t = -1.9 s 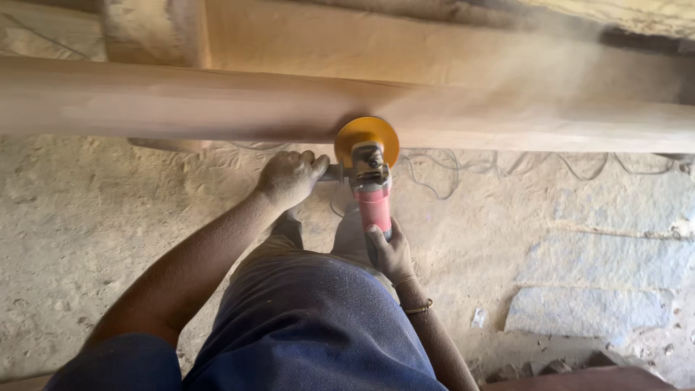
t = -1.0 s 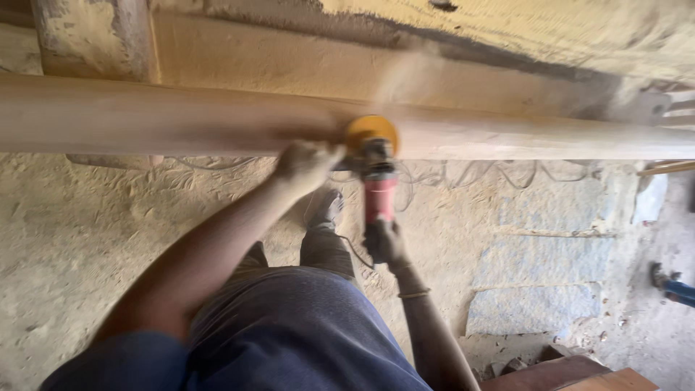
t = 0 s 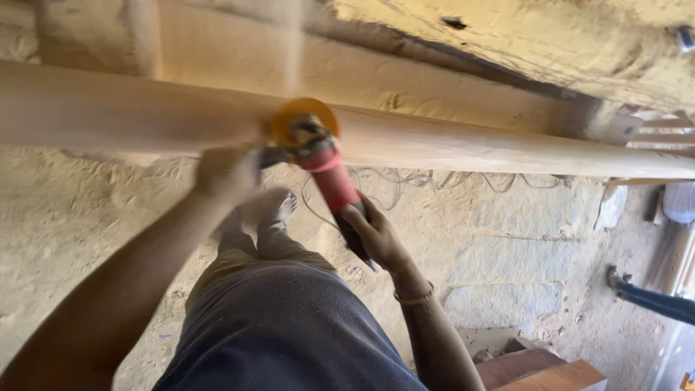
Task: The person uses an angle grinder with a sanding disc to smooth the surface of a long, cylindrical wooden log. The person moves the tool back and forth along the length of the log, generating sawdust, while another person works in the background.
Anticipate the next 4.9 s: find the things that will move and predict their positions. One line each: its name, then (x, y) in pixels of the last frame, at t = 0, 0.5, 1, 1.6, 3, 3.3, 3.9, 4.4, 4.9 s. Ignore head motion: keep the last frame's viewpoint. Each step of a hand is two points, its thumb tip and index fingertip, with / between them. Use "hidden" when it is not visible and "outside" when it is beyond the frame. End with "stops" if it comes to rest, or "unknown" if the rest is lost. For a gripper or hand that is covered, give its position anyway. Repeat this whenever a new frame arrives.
red angle grinder with yellow sanding disc: (324, 168) (461, 191) (334, 168) (23, 94) outside (255, 129) (316, 172) (1, 111) (278, 161)
left hand: (255, 157)/(258, 150) (420, 146)/(420, 140) (266, 134)/(269, 133) outside outside (183, 97)/(177, 97) (266, 120)/(261, 127) outside (205, 117)/(219, 103)
right hand: (348, 209)/(347, 190) (470, 220)/(446, 228) (347, 205)/(342, 197) (58, 139)/(82, 138) (9, 86)/(11, 128) (286, 166)/(258, 189) (343, 209)/(315, 211) (64, 138)/(64, 144) (310, 204)/(287, 201)

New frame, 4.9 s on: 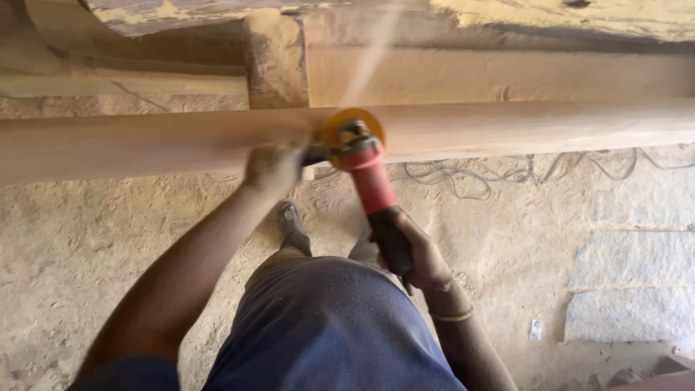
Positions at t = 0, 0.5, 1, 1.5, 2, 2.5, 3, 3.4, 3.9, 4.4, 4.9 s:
red angle grinder with yellow sanding disc: (367, 176) (456, 192) (167, 156) (259, 197) (384, 200) (511, 208) (269, 161) (218, 153) (462, 200) (494, 185) (287, 146)
left hand: (299, 143)/(310, 129) (408, 146)/(403, 150) (122, 174)/(112, 180) (200, 204)/(199, 208) (317, 186)/(317, 178) (471, 156)/(464, 155) (210, 168)/(212, 163) (165, 166)/(164, 162) (410, 161)/(404, 159) (444, 147)/(440, 146) (233, 151)/(228, 144)
right hand: (405, 216)/(380, 215) (474, 228)/(442, 230) (207, 176)/(215, 169) (292, 226)/(296, 206) (417, 236)/(395, 231) (529, 243)/(489, 239) (310, 196)/(300, 198) (251, 209)/(266, 189) (478, 230)/(461, 233) (509, 210)/(486, 224) (291, 200)/(317, 150)

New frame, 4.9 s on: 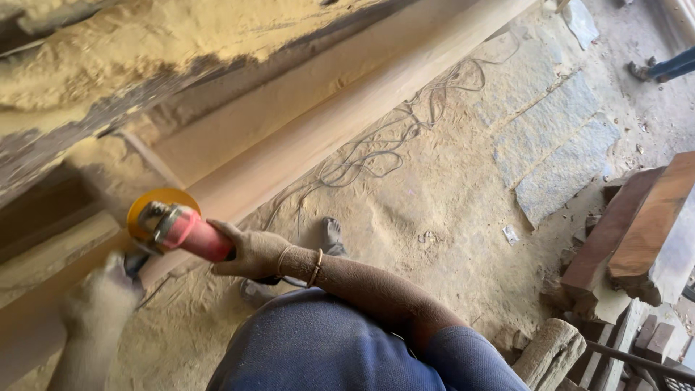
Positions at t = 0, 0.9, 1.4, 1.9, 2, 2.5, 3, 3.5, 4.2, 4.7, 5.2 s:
red angle grinder with yellow sanding disc: (185, 230) (394, 109) (218, 202) (36, 318) (40, 320) (251, 209) (255, 189) outside (216, 212) (182, 244) outside
left hand: (132, 268)/(123, 266) (210, 246)/(200, 238) (144, 246)/(123, 217) outside outside (182, 206)/(184, 207) (193, 186)/(190, 195) outside (161, 207)/(152, 211) (115, 246)/(115, 253) outside
right hand: (218, 273)/(215, 216) (381, 130)/(394, 113) (235, 244)/(239, 187) (68, 361)/(74, 299) (65, 351)/(71, 306) (277, 224)/(271, 232) (280, 201)/(272, 225) outside (244, 228)/(231, 249) (209, 269)/(200, 277) outside

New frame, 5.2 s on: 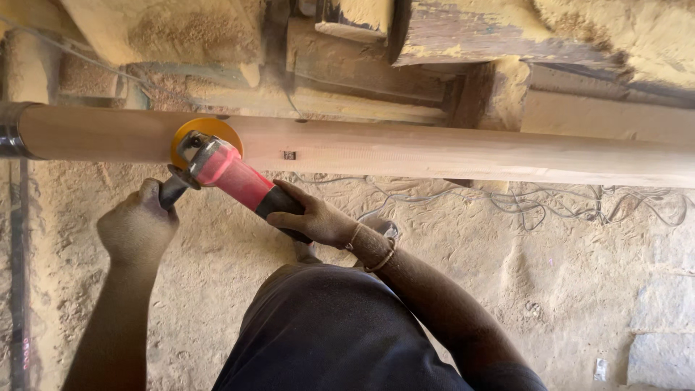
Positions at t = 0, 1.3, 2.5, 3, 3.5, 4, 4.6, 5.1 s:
red angle grinder with yellow sanding disc: (228, 174) (476, 198) (247, 144) (483, 183) (466, 164) (217, 124) (431, 152) (474, 178)
left hand: (168, 193)/(163, 201) (430, 158)/(421, 160) (194, 171)/(188, 168) (424, 149)/(419, 151) (401, 133)/(397, 131) (137, 149)/(132, 140) (369, 130)/(365, 126) (413, 147)/(411, 139)
right hand: (272, 220)/(275, 182) (488, 231)/(468, 236) (285, 171)/(285, 168) (509, 215)/(489, 221) (489, 189)/(467, 205) (241, 143)/(247, 151) (462, 178)/(439, 202) (502, 208)/(470, 218)

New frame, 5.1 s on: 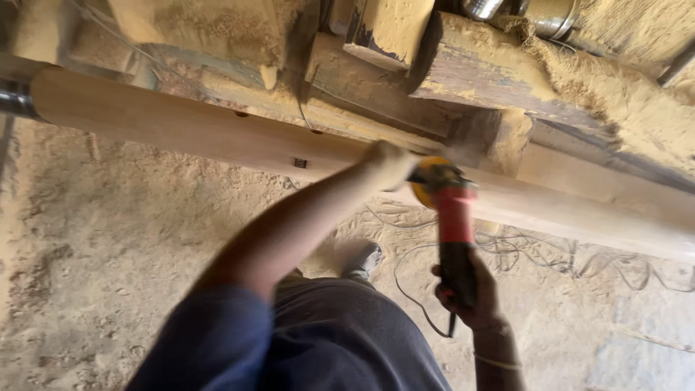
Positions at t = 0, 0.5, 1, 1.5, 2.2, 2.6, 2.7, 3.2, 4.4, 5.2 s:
red angle grinder with yellow sanding disc: (454, 215) (163, 138) (366, 209) (423, 233) (161, 150) (287, 210) (319, 218) (371, 234) (262, 160) (436, 225)
left hand: (399, 175)/(399, 167) (99, 163)/(88, 156) (311, 169)/(311, 168) (389, 188)/(381, 193) (116, 176)/(106, 178) (231, 205)/(227, 208) (264, 204)/(257, 204) (316, 217)/(319, 206) (208, 173)/(207, 173) (381, 196)/(381, 186)
right hand: (476, 250)/(445, 254) (205, 173)/(205, 169) (387, 255)/(371, 243) (421, 268)/(403, 267) (190, 193)/(215, 190) (302, 248)/(322, 232) (331, 253)/(345, 243) (378, 263)/(379, 256) (290, 196)/(308, 199) (448, 252)/(432, 256)

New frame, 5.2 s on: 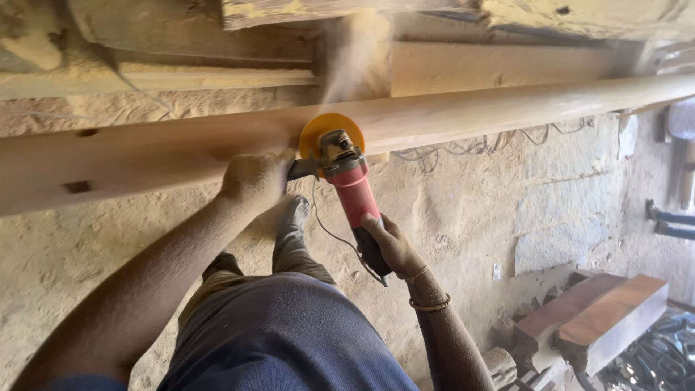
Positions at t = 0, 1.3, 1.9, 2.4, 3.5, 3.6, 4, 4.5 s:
red angle grinder with yellow sanding disc: (351, 185) (215, 154) (237, 150) (422, 157) (15, 113) (34, 100) (350, 108) (463, 136)
left hand: (284, 170)/(281, 158) (127, 166)/(121, 168) (155, 176)/(153, 168) (357, 137)/(355, 133) outside outside (270, 100)/(264, 94) (394, 92)/(384, 97)
right hand: (367, 213)/(357, 218) (238, 191)/(254, 203) (266, 182)/(275, 199) (445, 175)/(429, 205) (62, 136)/(94, 176) (84, 121)/(114, 170) (397, 130)/(373, 156) (499, 161)/(464, 176)

